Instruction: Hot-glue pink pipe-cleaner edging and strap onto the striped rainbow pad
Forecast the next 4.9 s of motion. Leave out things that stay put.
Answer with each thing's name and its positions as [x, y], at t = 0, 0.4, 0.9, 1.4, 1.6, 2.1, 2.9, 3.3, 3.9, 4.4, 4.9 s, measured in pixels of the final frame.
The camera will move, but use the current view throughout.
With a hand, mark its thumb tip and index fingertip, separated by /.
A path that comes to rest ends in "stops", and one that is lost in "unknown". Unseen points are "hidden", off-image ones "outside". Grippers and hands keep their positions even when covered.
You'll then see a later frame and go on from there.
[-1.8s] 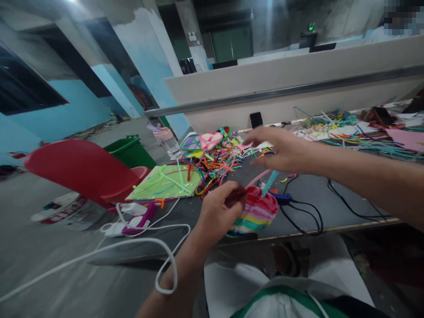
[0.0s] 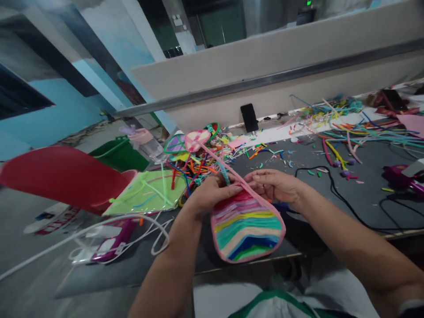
striped rainbow pad with pink pipe-cleaner edging: [246, 227] [255, 238] [253, 235] [253, 236] [253, 236] [252, 236] [251, 238] [252, 240] [249, 239] stops
left hand: [244, 190]/[244, 187] [251, 197]/[251, 197] [248, 198]/[247, 199] [248, 198]/[247, 199] [248, 199]/[247, 199] [249, 199]/[247, 201] [248, 200]/[246, 204] [249, 201]/[244, 207] [246, 200]/[244, 205] [245, 196]/[247, 197] [243, 194]/[246, 200]
right hand: [252, 181]/[247, 182] [255, 191]/[257, 192] [255, 200]/[255, 199] [255, 202]/[254, 201] [254, 202]/[255, 200] [255, 205]/[255, 202] [254, 204]/[255, 205] [254, 207]/[255, 205] [250, 205]/[252, 201] [250, 206]/[249, 204] [250, 206]/[249, 204]

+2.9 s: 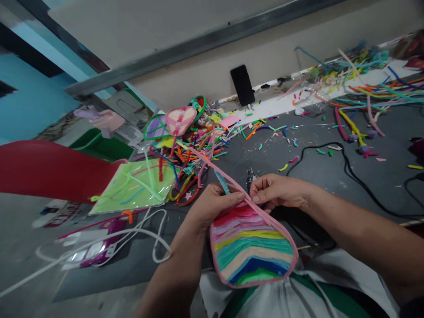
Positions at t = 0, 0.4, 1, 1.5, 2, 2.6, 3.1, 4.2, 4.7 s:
striped rainbow pad with pink pipe-cleaner edging: [252, 246] [252, 248] [249, 248] [247, 249] [246, 248] [247, 250] [243, 245] [244, 254] [259, 285]
left hand: [246, 196]/[243, 200] [247, 198]/[241, 204] [243, 197]/[241, 202] [241, 192]/[244, 191] [239, 191]/[243, 196] [246, 200]/[244, 201] [236, 192]/[234, 192] [236, 193]/[243, 195] [235, 260]/[239, 220]
right hand: [253, 203]/[254, 201] [254, 206]/[255, 202] [249, 205]/[251, 196] [248, 206]/[247, 201] [248, 206]/[247, 200] [248, 206]/[246, 202] [253, 210]/[236, 198] [247, 209]/[248, 203] [248, 233]/[249, 218]

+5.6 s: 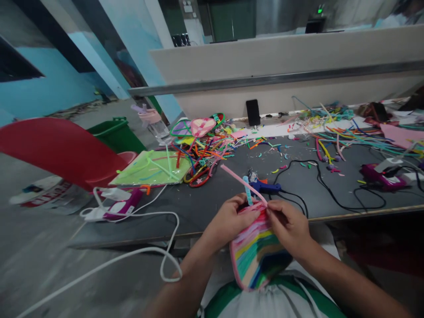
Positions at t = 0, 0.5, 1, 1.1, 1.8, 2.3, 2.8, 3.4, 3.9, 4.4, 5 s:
striped rainbow pad with pink pipe-cleaner edging: [258, 247] [257, 240] [250, 225] [248, 224] [222, 230] [221, 237] [227, 240] stops
blue hot glue gun: [264, 186] [264, 186] [264, 186] [264, 186] [257, 185] [275, 166] [283, 193] [276, 198] [276, 197] [276, 200] [274, 201]
left hand: [259, 214]/[258, 207] [257, 221]/[255, 212] [246, 206]/[244, 202] [244, 205]/[243, 200] [211, 220]/[210, 213] [221, 227]/[223, 222] [229, 228]/[233, 222] [232, 231]/[236, 224] [231, 232]/[232, 226] [229, 234]/[229, 226] [230, 235]/[231, 227]
right hand: [270, 211]/[266, 208] [269, 209]/[267, 208] [268, 202]/[258, 194] [267, 198]/[258, 193] [267, 189]/[260, 178] [268, 179]/[264, 179] [278, 211]/[282, 214] [273, 216]/[277, 212] [271, 217]/[278, 212] [274, 218]/[280, 214] [270, 218]/[276, 214]

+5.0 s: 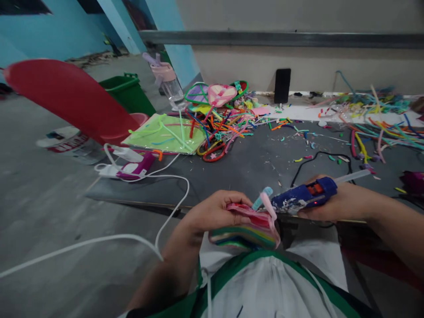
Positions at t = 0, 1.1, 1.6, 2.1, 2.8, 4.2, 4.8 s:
striped rainbow pad with pink pipe-cleaner edging: [246, 228] [245, 233] [248, 237] [249, 232] [250, 228] stops
blue hot glue gun: [306, 196] [310, 217] hidden hidden [312, 213] [304, 209] [295, 206]
left hand: [253, 225]/[252, 215] [229, 231]/[240, 229] [234, 233]/[242, 233] [237, 229]/[244, 228] [253, 225]/[257, 216] [256, 217]/[257, 211] [252, 223]/[261, 216]
right hand: [301, 215]/[305, 210] [306, 234]/[315, 232] unknown

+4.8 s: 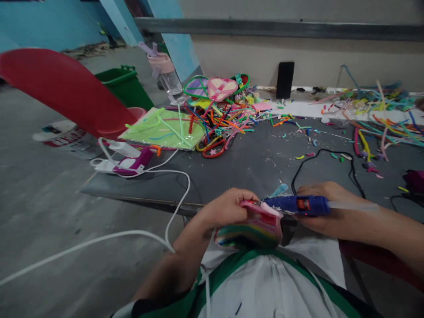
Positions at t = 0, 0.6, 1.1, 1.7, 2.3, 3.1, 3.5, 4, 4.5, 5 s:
striped rainbow pad with pink pipe-cleaner edging: [251, 227] [249, 226] [246, 223] [246, 222] [246, 219] [257, 220] [262, 223] [260, 222] stops
blue hot glue gun: [298, 205] [301, 205] [299, 197] [297, 191] [303, 161] [294, 168] stops
left hand: [253, 221]/[262, 214] [248, 218]/[260, 211] [250, 215]/[256, 208] [252, 213]/[254, 206] [241, 203]/[238, 191] [249, 203]/[244, 191] [254, 209]/[251, 196] [256, 208]/[252, 196] [258, 208]/[251, 198] [257, 207]/[251, 200]
right hand: [299, 214]/[308, 220] [303, 215]/[317, 221] [305, 209]/[318, 216] [302, 205]/[309, 210] [298, 177]/[308, 176] [280, 195]/[278, 196] [280, 200]/[282, 202] [278, 201]/[279, 202] [276, 197]/[277, 202] [275, 198]/[277, 200]

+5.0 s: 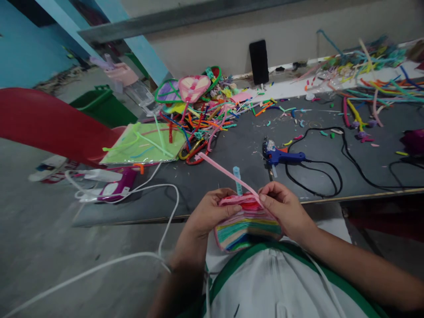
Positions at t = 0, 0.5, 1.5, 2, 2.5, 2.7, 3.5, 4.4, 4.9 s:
striped rainbow pad with pink pipe-cleaner edging: [246, 224] [239, 217] [218, 249] [220, 246] [220, 245] [219, 247] [220, 245] [214, 242] [214, 242]
left hand: [243, 209]/[238, 202] [236, 209]/[237, 198] [192, 230]/[190, 231] [191, 235]/[187, 235] [194, 241]/[191, 242] [197, 241]/[192, 243] [200, 236]/[193, 240] [201, 230]/[195, 235] [201, 230]/[196, 234]
right hand: [259, 196]/[264, 196] [252, 197]/[249, 195] [233, 228]/[228, 221] [234, 225]/[230, 220] [233, 224]/[229, 220] [233, 225]/[229, 221] [235, 225]/[231, 222] [231, 224]/[221, 220] [231, 223]/[222, 224]

